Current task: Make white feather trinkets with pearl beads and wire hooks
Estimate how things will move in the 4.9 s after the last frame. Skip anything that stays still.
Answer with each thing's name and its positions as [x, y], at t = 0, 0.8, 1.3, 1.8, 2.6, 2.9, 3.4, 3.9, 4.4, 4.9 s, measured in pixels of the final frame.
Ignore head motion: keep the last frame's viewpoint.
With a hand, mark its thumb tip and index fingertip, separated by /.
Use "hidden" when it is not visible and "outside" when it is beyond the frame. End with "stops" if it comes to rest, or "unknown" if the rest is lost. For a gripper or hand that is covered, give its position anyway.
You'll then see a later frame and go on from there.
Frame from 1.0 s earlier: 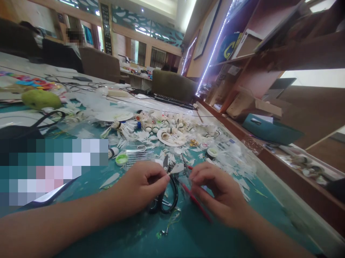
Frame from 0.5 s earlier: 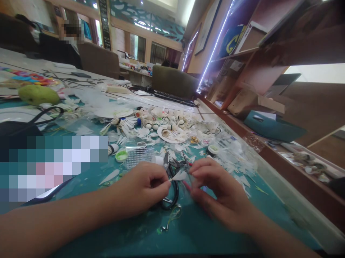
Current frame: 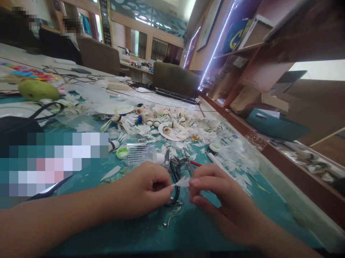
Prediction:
left hand: [172, 189]/[162, 202] [175, 194]/[165, 207] [182, 193]/[174, 200] [178, 187]/[171, 194] [180, 190]/[172, 197] [180, 188]/[172, 197] [177, 191]/[172, 200] stops
right hand: [197, 201]/[189, 187] [192, 187]/[185, 168] [188, 192]/[182, 170] [194, 181]/[188, 161] [185, 181]/[180, 175] [186, 180]/[181, 175] [186, 180]/[183, 168] [188, 178]/[185, 164] [191, 180]/[182, 164] [185, 179]/[183, 170]

